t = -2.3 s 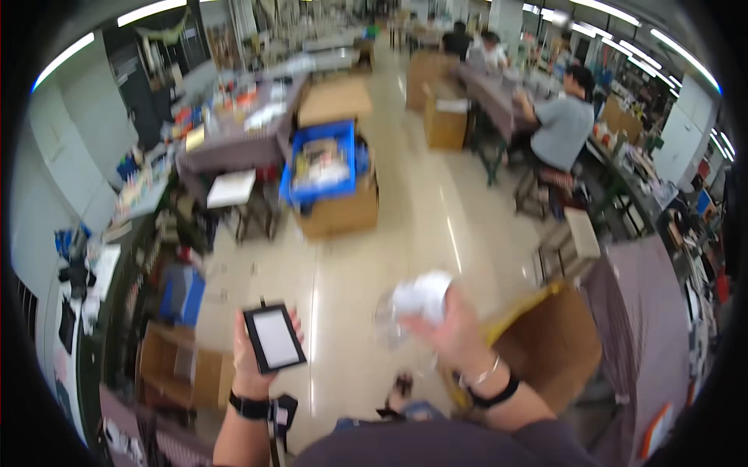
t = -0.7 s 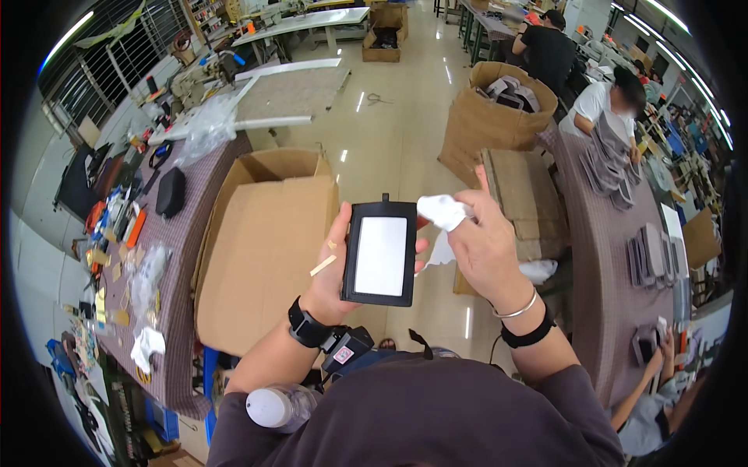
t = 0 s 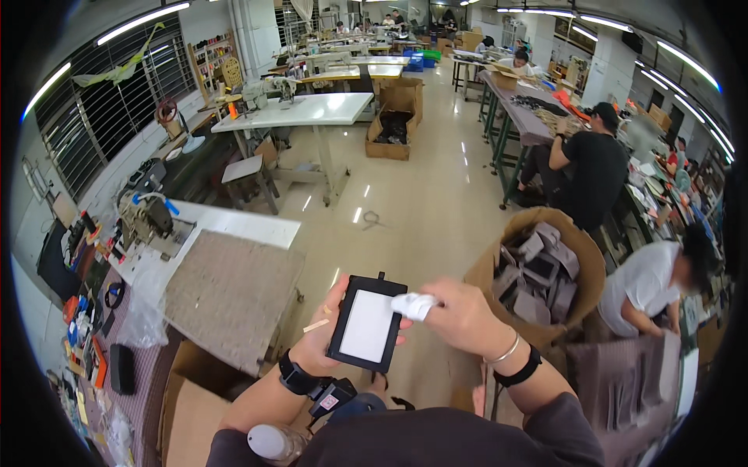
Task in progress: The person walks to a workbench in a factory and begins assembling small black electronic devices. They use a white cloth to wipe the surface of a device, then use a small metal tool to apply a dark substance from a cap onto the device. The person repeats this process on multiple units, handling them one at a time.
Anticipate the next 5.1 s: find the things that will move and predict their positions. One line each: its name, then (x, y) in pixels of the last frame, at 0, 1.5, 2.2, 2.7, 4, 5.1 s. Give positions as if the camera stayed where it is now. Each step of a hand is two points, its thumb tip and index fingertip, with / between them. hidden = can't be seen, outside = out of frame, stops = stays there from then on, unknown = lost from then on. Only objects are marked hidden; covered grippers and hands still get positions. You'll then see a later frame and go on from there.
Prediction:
black card holder with white window: (367, 325) (444, 68) (450, 52) (448, 44) (429, 35) (442, 32)
white cloth: (414, 306) (457, 63) (455, 50) (451, 42) (431, 34) (444, 31)
clear plastic bottle with white cap: (278, 445) (419, 63) (437, 50) (438, 43) (423, 34) (434, 33)
left hand: (340, 273)/(396, 290) (443, 63)/(449, 67) (448, 49)/(450, 51) (445, 41)/(448, 43) (427, 33)/(429, 34) (441, 31)/(442, 32)
right hand: (424, 310)/(419, 301) (458, 64)/(457, 62) (456, 51)/(456, 50) (452, 43)/(452, 42) (432, 34)/(432, 34) (445, 32)/(444, 31)

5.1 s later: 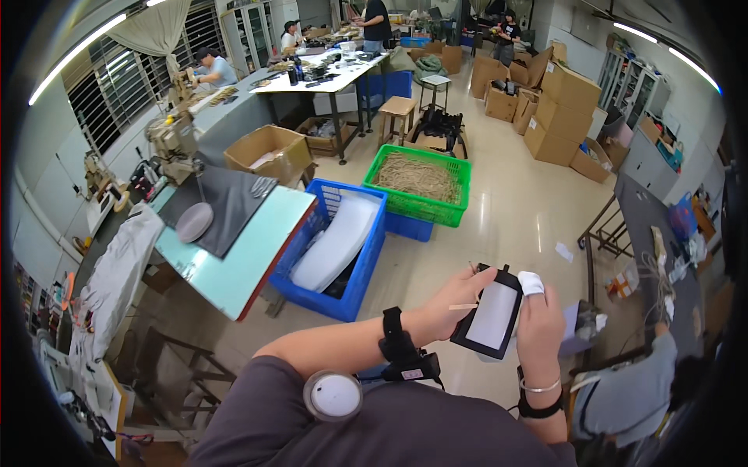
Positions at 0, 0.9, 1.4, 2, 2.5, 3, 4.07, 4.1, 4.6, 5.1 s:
black card holder with white window: (491, 313) (539, 118) (521, 89) (492, 69) (459, 55) (442, 51) (413, 58) (410, 58) (385, 54) (363, 69)
white cloth: (531, 284) (561, 116) (540, 86) (508, 57) (481, 47) (466, 42) (392, 31) (390, 30) (371, 36) (357, 45)
clear plastic bottle with white cap: (333, 396) (512, 122) (514, 97) (501, 83) (483, 52) hidden (392, 37) (390, 37) (373, 42) (356, 51)
left hand: (493, 267)/(497, 276) (531, 105)/(540, 112) (512, 80)/(520, 85) (484, 64)/(489, 66) (452, 52)/(454, 52) (437, 48)/(436, 48) (409, 56)/(405, 58) (409, 56)/(405, 58) (380, 54)/(378, 55) (354, 69)/(357, 71)
right hand: (529, 300)/(529, 278) (558, 117)/(558, 116) (540, 87)/(537, 86) (508, 58)/(506, 57) (484, 48)/(481, 47) (469, 43)/(465, 42) (391, 31)/(390, 31) (389, 30)/(388, 31) (373, 39)/(369, 36) (358, 49)/(354, 46)

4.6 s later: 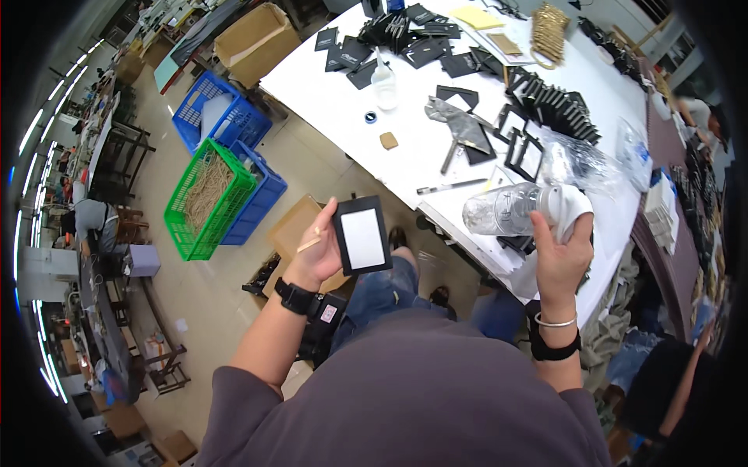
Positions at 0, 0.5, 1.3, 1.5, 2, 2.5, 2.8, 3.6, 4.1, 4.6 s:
black card holder with white window: (362, 236) (334, 139) (325, 142) (311, 146) (303, 142) (320, 137) (325, 140) stops
white cloth: (570, 210) (475, 106) (378, 152) (351, 145) (334, 140) (324, 181) (344, 155) (342, 138) stops
clear plastic bottle with white cap: (510, 210) (438, 110) (427, 106) stops
left hand: (333, 199)/(370, 204) (330, 109)/(349, 123) (326, 123)/(333, 124) (312, 127)/(326, 132) (297, 120)/(313, 124) (309, 115)/(327, 116) (315, 166)/(324, 122) (312, 173)/(328, 131) (308, 171)/(321, 130) (312, 164)/(325, 128)
right hand: (533, 215)/(565, 195) (446, 113)/(474, 94) (359, 163)/(372, 157) (340, 151)/(344, 150) (319, 145)/(335, 141) (331, 150)/(347, 150) (337, 151)/(347, 151) (338, 148)/(341, 147) stops

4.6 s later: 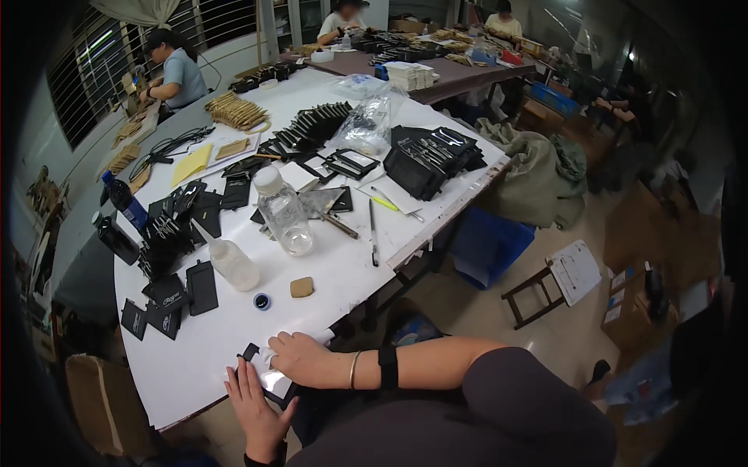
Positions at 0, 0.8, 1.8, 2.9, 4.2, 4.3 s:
black card holder with white window: (271, 377) (271, 378) (274, 375) (288, 404) (308, 375) (307, 376)
white cloth: (267, 356) (258, 349) (304, 361) (357, 170) (343, 231) (343, 231)
metal awl with brown handle: (338, 224) (338, 224) (338, 224) (338, 224) (349, 190) (347, 186)
left hand: (291, 403)/(249, 366) (293, 405)/(250, 365) (307, 398)/(246, 365) (255, 391)/(261, 389) (274, 377)/(279, 367) (274, 378)/(279, 368)
right hand: (283, 368)/(282, 363) (274, 364)/(275, 358) (302, 373)/(303, 360) (368, 153)/(372, 151) (343, 181)/(350, 177) (345, 169)/(350, 166)

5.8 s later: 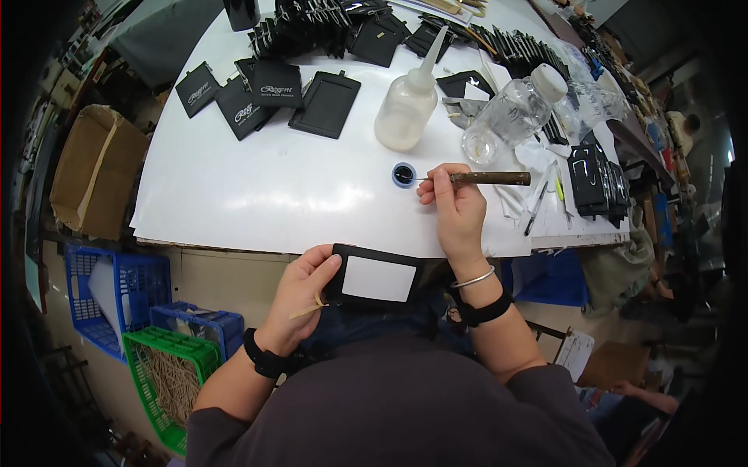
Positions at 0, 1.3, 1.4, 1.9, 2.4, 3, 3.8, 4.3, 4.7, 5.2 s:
black card holder with white window: (376, 278) (377, 276) (377, 276) (376, 277) (373, 276) (373, 276) (371, 278) (368, 278) (365, 288) (364, 290)
metal awl with brown handle: (479, 177) (470, 177) (470, 177) (433, 209) (424, 209) (430, 212) (405, 285) (394, 287) (407, 289) (410, 282)
right hand: (438, 171)/(432, 177) (429, 169)/(427, 175) (429, 170)/(426, 174) (399, 216)/(389, 224) (379, 227)/(375, 232) (387, 223)/(381, 227) (379, 261)/(371, 241) (374, 265)/(367, 243) (385, 264)/(366, 244) (390, 256)/(366, 241)

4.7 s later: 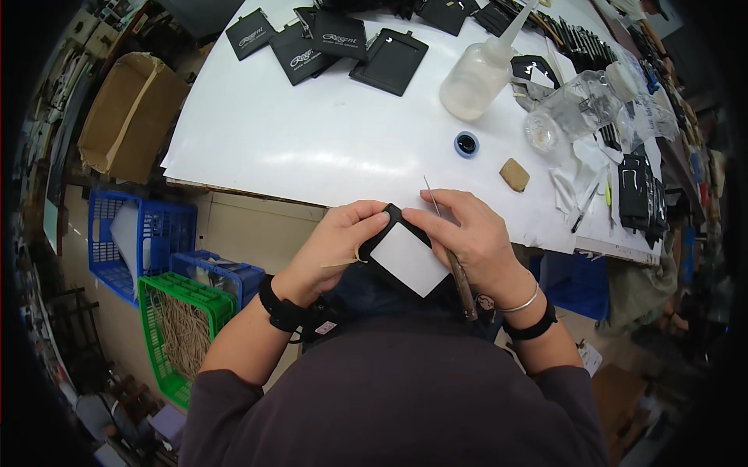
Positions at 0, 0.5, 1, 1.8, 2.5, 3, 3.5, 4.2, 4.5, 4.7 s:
black card holder with white window: (407, 257) (406, 259) (403, 260) (400, 261) (397, 263) (397, 262) (397, 262) (388, 264) stops
metal awl with brown handle: (455, 264) (460, 257) (455, 252) (447, 257) (475, 271) (471, 268) (475, 261) (489, 219) (477, 197) (474, 197)
left hand: (384, 214)/(399, 212) (385, 214)/(398, 215) (384, 215)/(399, 216) (387, 216)/(399, 219) (387, 216)/(398, 221) (386, 218)/(399, 220) (386, 217)/(398, 220) (387, 223)/(396, 226) stops
right hand: (433, 234)/(419, 210) (441, 226)/(419, 207) (440, 221)/(416, 205) (440, 226)/(414, 213) (434, 246)/(434, 239) (429, 246)/(430, 240) (436, 239)/(438, 227) (454, 208)/(450, 210) (445, 205)/(439, 209) (437, 205)/(434, 210)

